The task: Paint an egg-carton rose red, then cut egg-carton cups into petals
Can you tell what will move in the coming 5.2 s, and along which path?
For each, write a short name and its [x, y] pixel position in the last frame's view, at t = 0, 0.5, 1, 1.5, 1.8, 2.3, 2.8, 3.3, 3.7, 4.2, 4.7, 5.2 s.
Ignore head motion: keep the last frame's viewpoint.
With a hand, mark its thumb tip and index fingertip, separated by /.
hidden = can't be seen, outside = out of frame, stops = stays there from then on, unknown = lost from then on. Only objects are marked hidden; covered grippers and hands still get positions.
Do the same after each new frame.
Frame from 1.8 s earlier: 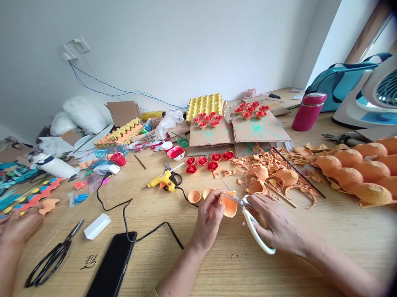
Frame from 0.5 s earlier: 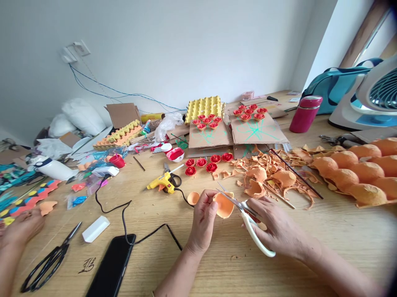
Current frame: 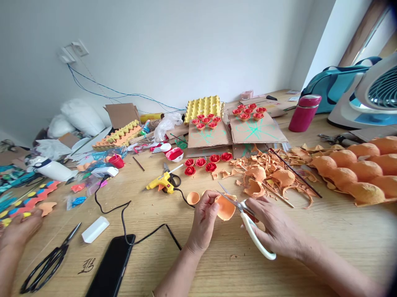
orange egg-carton cup: [225, 207] [223, 202] [228, 203] [228, 202] [226, 201] [229, 203] [227, 200] [222, 195] [219, 196] [227, 201] [224, 201] [222, 197]
left hand: [216, 202]/[221, 201] [217, 201]/[219, 192] [237, 215]/[226, 195] [234, 212]/[225, 193] [232, 210]/[224, 192] [235, 215]/[226, 197] [233, 210]/[225, 194] [220, 202]/[219, 188] [214, 197]/[217, 187] [223, 204]/[222, 193] [216, 200]/[220, 193] [228, 208]/[218, 189]
right hand: [243, 220]/[251, 224] [241, 217]/[252, 225] [244, 214]/[250, 219] [243, 213]/[251, 221] [242, 213]/[250, 222] [240, 214]/[248, 218] [240, 213]/[248, 221] [239, 212]/[249, 221] [241, 213]/[250, 217] [243, 217]/[245, 213] [243, 218]/[254, 222] [242, 215]/[254, 223]

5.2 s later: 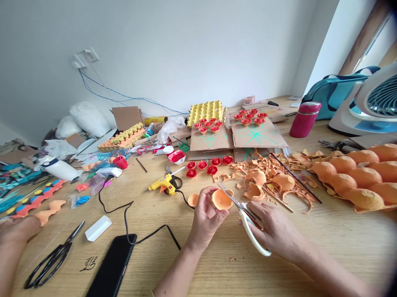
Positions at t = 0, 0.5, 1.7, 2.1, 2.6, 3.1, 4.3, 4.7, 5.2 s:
white-handled scissors: [245, 214] [245, 212] [245, 213] [245, 211] [252, 206] hidden [250, 205] stops
left hand: [227, 210]/[219, 191] [233, 216]/[224, 198] [224, 207]/[222, 195] [220, 203]/[221, 192] [233, 209]/[227, 192] [231, 208]/[230, 194] [230, 207]/[219, 192] [232, 208]/[220, 197] [234, 210]/[223, 196]
right hand: [242, 218]/[254, 226] [243, 218]/[250, 221] [242, 217]/[252, 223] [240, 214]/[249, 221] [248, 202]/[248, 219] unknown

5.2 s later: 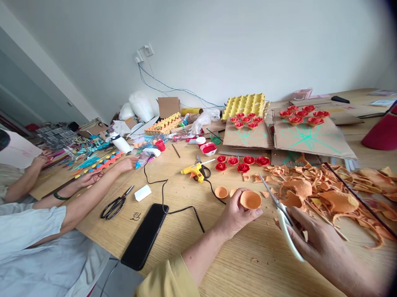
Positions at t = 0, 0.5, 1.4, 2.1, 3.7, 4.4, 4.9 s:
white-handled scissors: [283, 214] [284, 213] [287, 211] [278, 218] hidden [269, 225] [277, 220]
orange egg-carton cup: [251, 200] [251, 201] [254, 203] [248, 197] [316, 249] [240, 204] [246, 204]
left hand: [267, 212]/[254, 195] [267, 214]/[257, 197] [270, 216]/[260, 197] [262, 209]/[249, 191] [344, 291]/[332, 234] [251, 214]/[242, 196] [244, 207]/[246, 201]
right hand: [279, 223]/[292, 233] [280, 222]/[291, 230] [283, 216]/[296, 228] [276, 226]/[281, 229] unknown

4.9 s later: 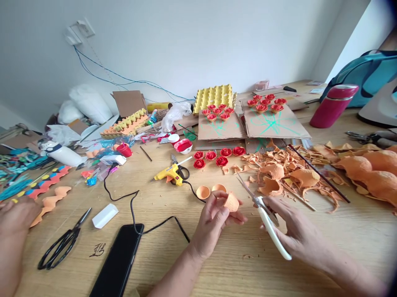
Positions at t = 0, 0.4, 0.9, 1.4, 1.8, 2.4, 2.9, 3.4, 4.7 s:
white-handled scissors: [262, 210] [273, 200] [267, 200] [267, 200] [270, 199] [263, 202] [259, 201] [262, 203] [260, 221]
orange egg-carton cup: [231, 203] [246, 215] [244, 211] [242, 213] [240, 212] [235, 208] [235, 207] [237, 210] [228, 204]
left hand: [230, 208]/[230, 199] [237, 211]/[243, 214] [245, 214]/[247, 209] [251, 221]/[246, 210] [245, 216]/[242, 208] [237, 209]/[236, 202] [238, 211]/[233, 201] [242, 212]/[238, 206] [224, 202]/[231, 202]
right hand: [260, 220]/[261, 219] [256, 217]/[255, 206] [252, 221]/[252, 207] [251, 217]/[251, 206] [252, 215]/[255, 207] [247, 217]/[251, 210] [246, 217]/[248, 210] [247, 223]/[248, 209] [258, 226]/[259, 219]

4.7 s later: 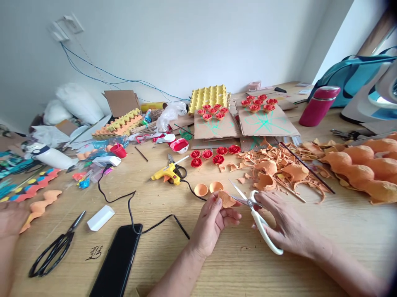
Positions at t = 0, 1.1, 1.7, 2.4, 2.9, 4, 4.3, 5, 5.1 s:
left hand: [222, 197]/[228, 198] [226, 202]/[232, 202] [224, 201]/[233, 200] [228, 203]/[228, 200] [228, 203]/[230, 199] [230, 204]/[228, 190] [228, 205]/[226, 189] [232, 206]/[227, 192] [231, 206]/[226, 191]
right hand: [254, 219]/[255, 212] [251, 224]/[254, 216] [253, 225]/[262, 226] [249, 222]/[252, 213] [252, 226]/[263, 228] [252, 227]/[263, 230] [253, 226]/[264, 232] [253, 225]/[258, 221] [253, 224]/[258, 223]

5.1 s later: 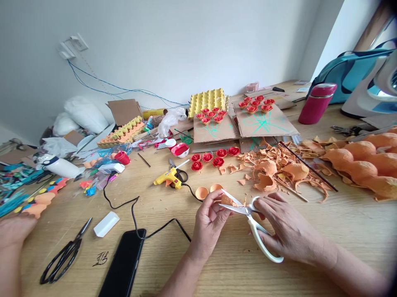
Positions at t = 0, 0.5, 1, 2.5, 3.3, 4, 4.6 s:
right hand: [255, 226]/[259, 224] [254, 227]/[262, 226] [253, 230]/[266, 236] [252, 228]/[258, 225] [254, 230]/[264, 235] stops

